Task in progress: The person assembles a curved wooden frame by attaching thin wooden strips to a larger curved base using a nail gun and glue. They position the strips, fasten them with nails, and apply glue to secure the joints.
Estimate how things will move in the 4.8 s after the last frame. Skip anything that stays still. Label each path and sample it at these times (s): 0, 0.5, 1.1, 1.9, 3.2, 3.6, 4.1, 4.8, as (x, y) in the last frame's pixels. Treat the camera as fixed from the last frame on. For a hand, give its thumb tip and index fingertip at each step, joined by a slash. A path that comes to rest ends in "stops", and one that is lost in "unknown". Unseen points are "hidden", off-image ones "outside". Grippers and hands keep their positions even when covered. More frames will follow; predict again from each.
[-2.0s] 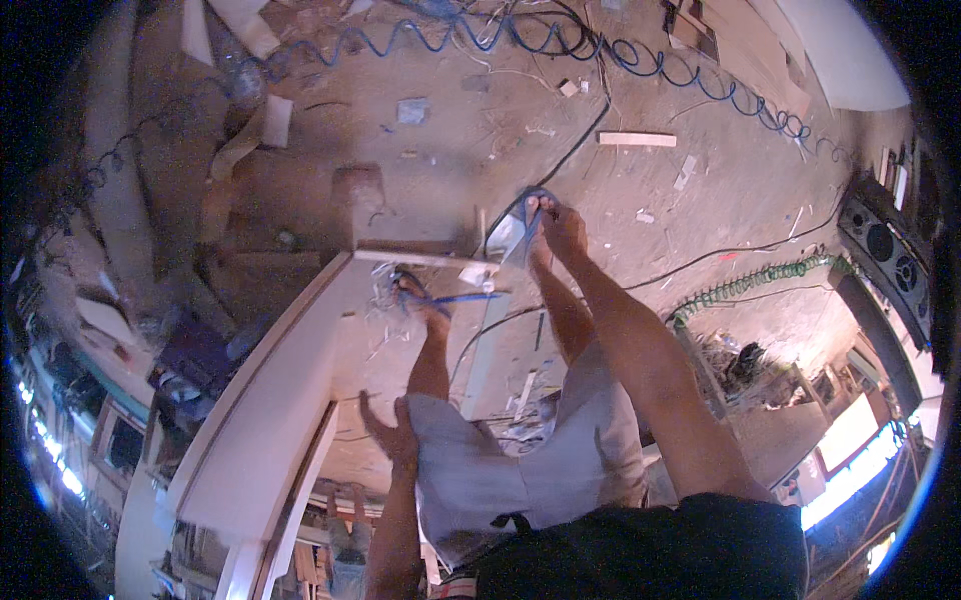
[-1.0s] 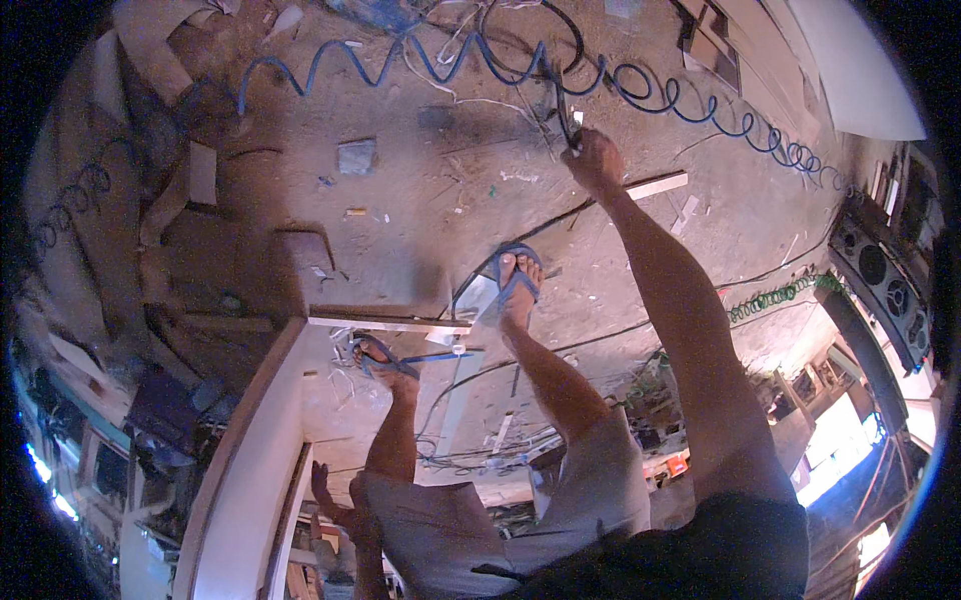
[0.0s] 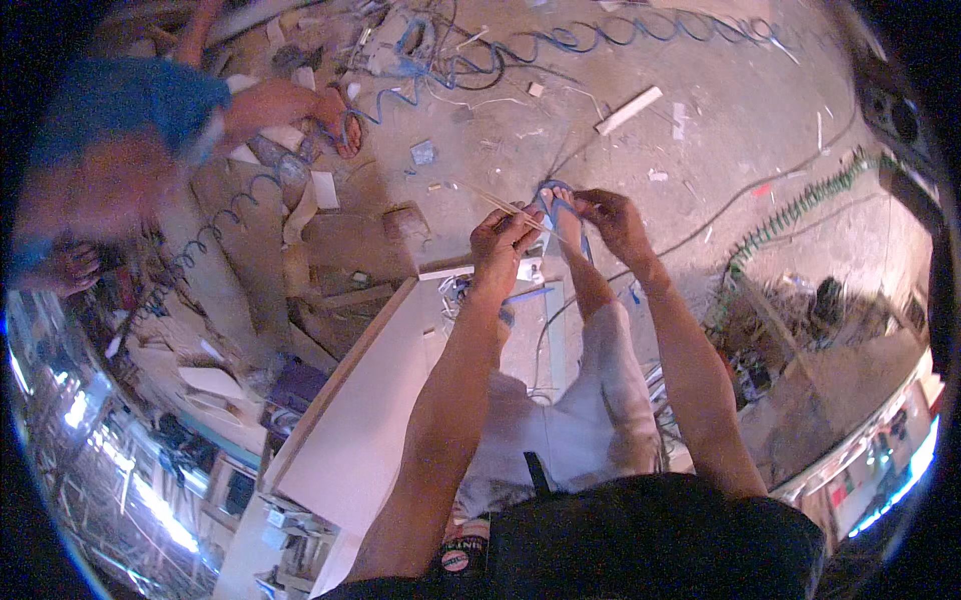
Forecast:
long thin wooden strip: (510, 210) (664, 404) (631, 532) (595, 556) (705, 547) (739, 535) (780, 514) (802, 500)
left hand: (523, 214)/(526, 207) (674, 429)/(681, 409) (615, 534)/(619, 525) (588, 558)/(590, 556) (700, 547)/(697, 547) (735, 537)/(732, 537) (777, 516)/(773, 516) (798, 504)/(797, 502)
right hand: (576, 209)/(578, 200) (684, 445)/(675, 423) (615, 546)/(617, 537) (585, 558)/(583, 554) (698, 550)/(697, 548) (733, 537)/(733, 534) (777, 515)/(775, 514) (800, 502)/(797, 501)

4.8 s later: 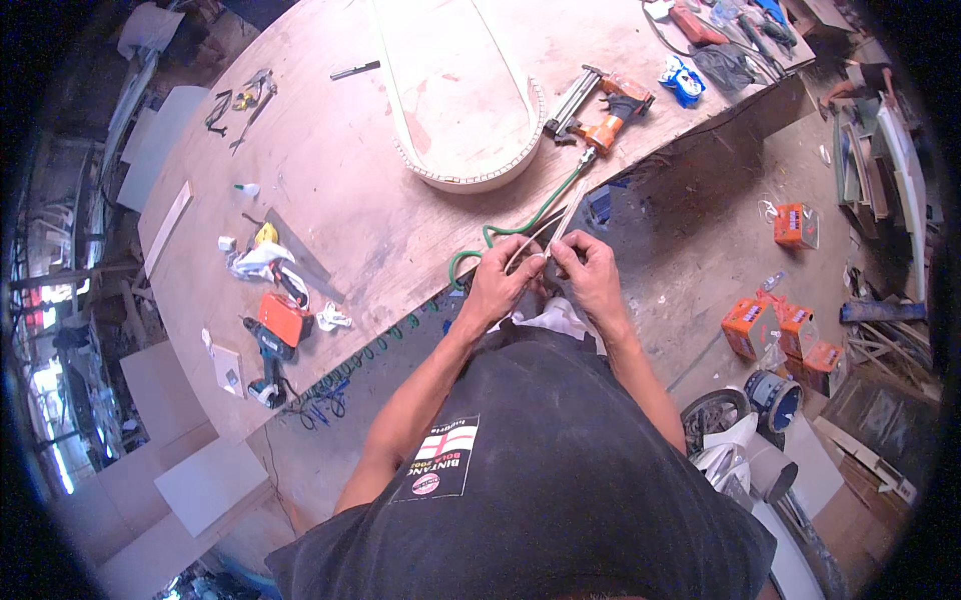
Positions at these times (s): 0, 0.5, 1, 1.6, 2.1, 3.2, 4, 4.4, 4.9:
long thin wooden strip: (559, 231) (567, 231) (565, 247) (553, 226) (561, 254) (514, 241) (534, 260) stops
left hand: (540, 254)/(542, 260) (549, 241)/(550, 256) (549, 255)/(545, 268) (536, 245)/(532, 255) (530, 268)/(526, 266) (517, 247)/(519, 249) (524, 250)/(526, 251) (540, 253)/(540, 258) (541, 257)/(540, 263)
right hand: (554, 242)/(557, 256) (564, 242)/(562, 247) (571, 248)/(568, 254) (593, 246)/(598, 228) (564, 268)/(571, 265) (528, 255)/(532, 255) (536, 249)/(536, 254) (540, 236)/(540, 240) (545, 240)/(542, 242)

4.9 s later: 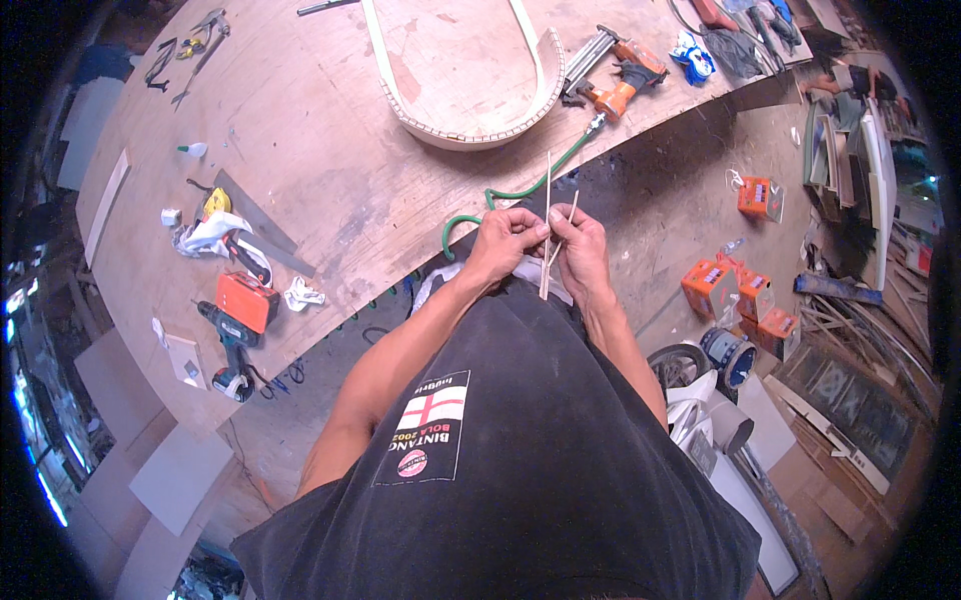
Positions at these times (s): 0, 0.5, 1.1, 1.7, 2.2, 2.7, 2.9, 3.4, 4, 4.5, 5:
long thin wooden strip: (547, 226) (541, 219) (539, 222) (527, 215) (533, 234) (529, 216) (530, 212) (518, 199) (492, 180) (484, 190) hidden
short thin wooden sliver: hidden hidden hidden hidden hidden hidden hidden (582, 216) (602, 209) (549, 185) (469, 150)
left hand: (548, 228)/(546, 233) (540, 220)/(539, 225) (538, 223)/(536, 205) (527, 207)/(523, 208) (528, 209)/(525, 211) (530, 205)/(530, 210) (530, 204)/(534, 211) (497, 173)/(502, 175) (508, 175)/(505, 167) (514, 211)/(511, 209) (379, 186)/(373, 169)
right hand: (555, 211)/(549, 212) (556, 207)/(550, 201) (547, 225)/(547, 221) (534, 220)/(537, 218) (535, 224)/(537, 224) (539, 221)/(544, 219) (540, 222)/(546, 219) (582, 202)/(574, 196) (609, 194)/(603, 199) (552, 176)/(549, 175) (471, 141)/(475, 132)

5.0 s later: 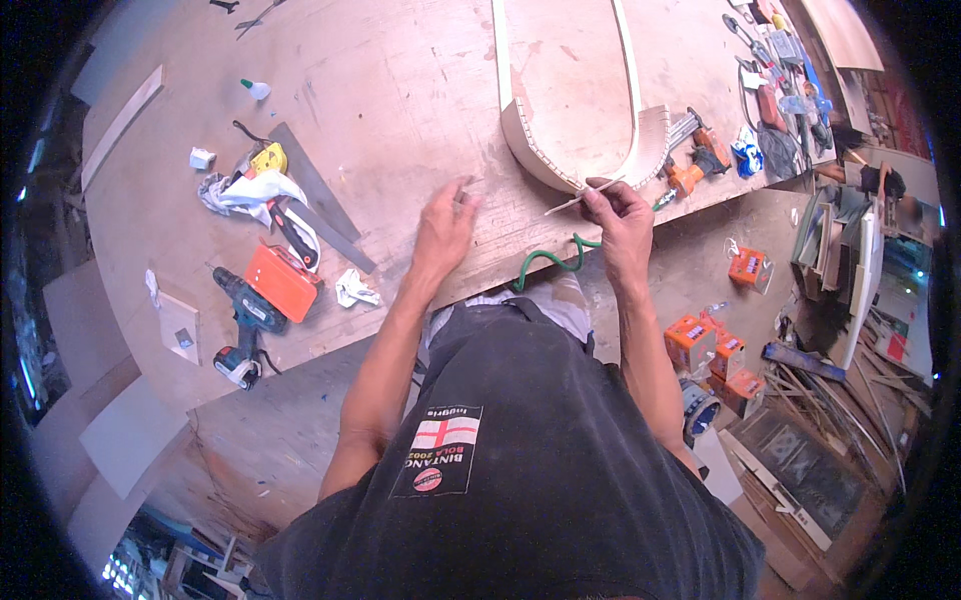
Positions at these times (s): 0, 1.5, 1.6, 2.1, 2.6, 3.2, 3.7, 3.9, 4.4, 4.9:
short thin wooden sliver: (581, 198) (559, 152) (556, 152) (570, 141) (572, 150) (570, 159) (559, 159) (563, 153) (557, 156) (552, 155)
left hand: (475, 200)/(470, 179) (523, 151)/(529, 141) (524, 152)/(529, 140) (525, 154)/(539, 149) (523, 156)/(531, 152) (526, 155)/(529, 144) (526, 152)/(528, 141) (527, 152)/(529, 140) stops
right hand: (589, 192)/(589, 182) (568, 159)/(567, 152) (567, 158)/(566, 152) (581, 145)/(581, 141) (577, 148)/(580, 144) (564, 159)/(569, 153) (559, 165)/(564, 154) (570, 159)/(565, 146) (566, 166)/(564, 155) (559, 158)/(559, 151)

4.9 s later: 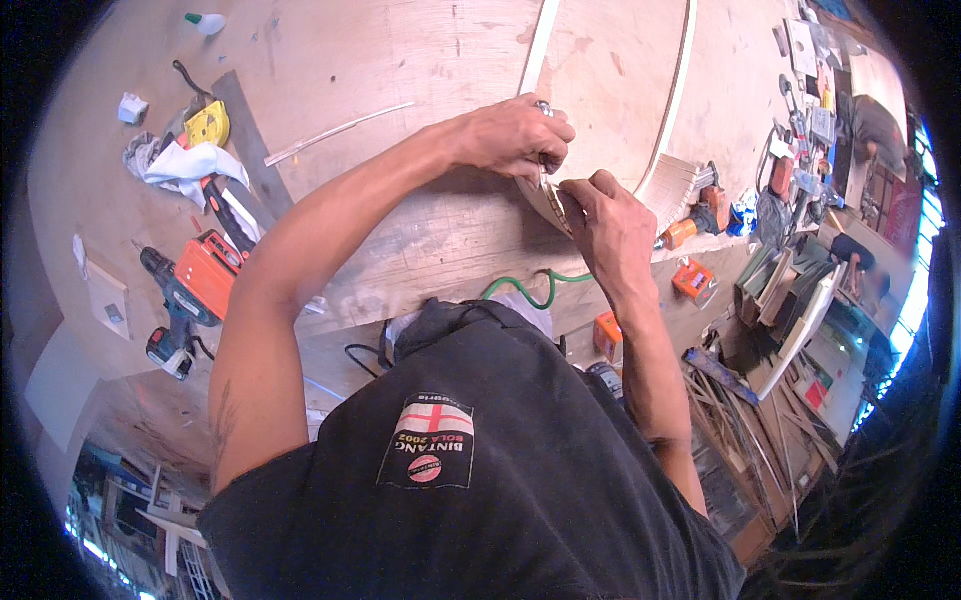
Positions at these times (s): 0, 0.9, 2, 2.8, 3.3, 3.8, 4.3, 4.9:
short thin wooden sliver: (560, 192) (562, 191) (577, 196) (582, 201) (581, 195) (581, 195) (584, 202) (578, 190)
right hand: (568, 199)/(569, 189) (554, 194)/(562, 184) (569, 193)/(578, 193) (582, 202)/(589, 203) (580, 196)/(587, 199) (580, 196)/(585, 197) (581, 201)/(590, 200) (572, 192)/(575, 183)

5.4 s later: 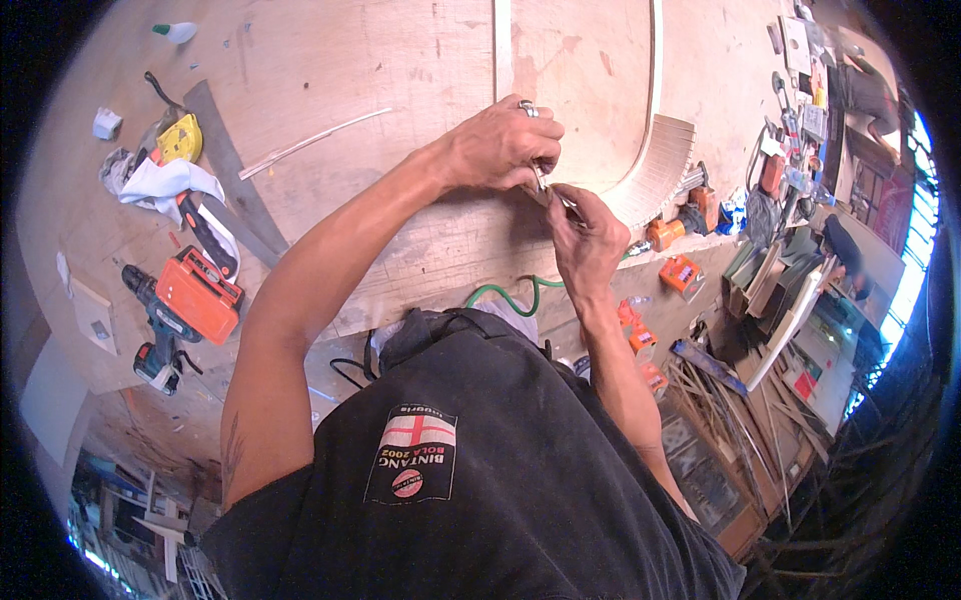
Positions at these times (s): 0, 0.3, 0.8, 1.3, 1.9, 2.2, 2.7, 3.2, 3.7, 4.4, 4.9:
left hand: (532, 181)/(537, 165) (532, 178)/(538, 165) (529, 180)/(538, 166) (529, 179)/(538, 166) (528, 180)/(535, 167) (527, 180)/(535, 168) (525, 181)/(534, 167) (522, 181)/(531, 169) (503, 189)/(516, 177) (505, 193)/(531, 175) (493, 172)/(549, 155)
right hand: (555, 198)/(559, 188) (553, 198)/(558, 188) (555, 197)/(561, 188) (555, 194)/(559, 190) (555, 195)/(562, 184) (556, 198)/(561, 193) (551, 195)/(557, 189) (550, 209)/(560, 200) (568, 223)/(575, 216) (584, 228)/(591, 219) (512, 258)/(515, 249)

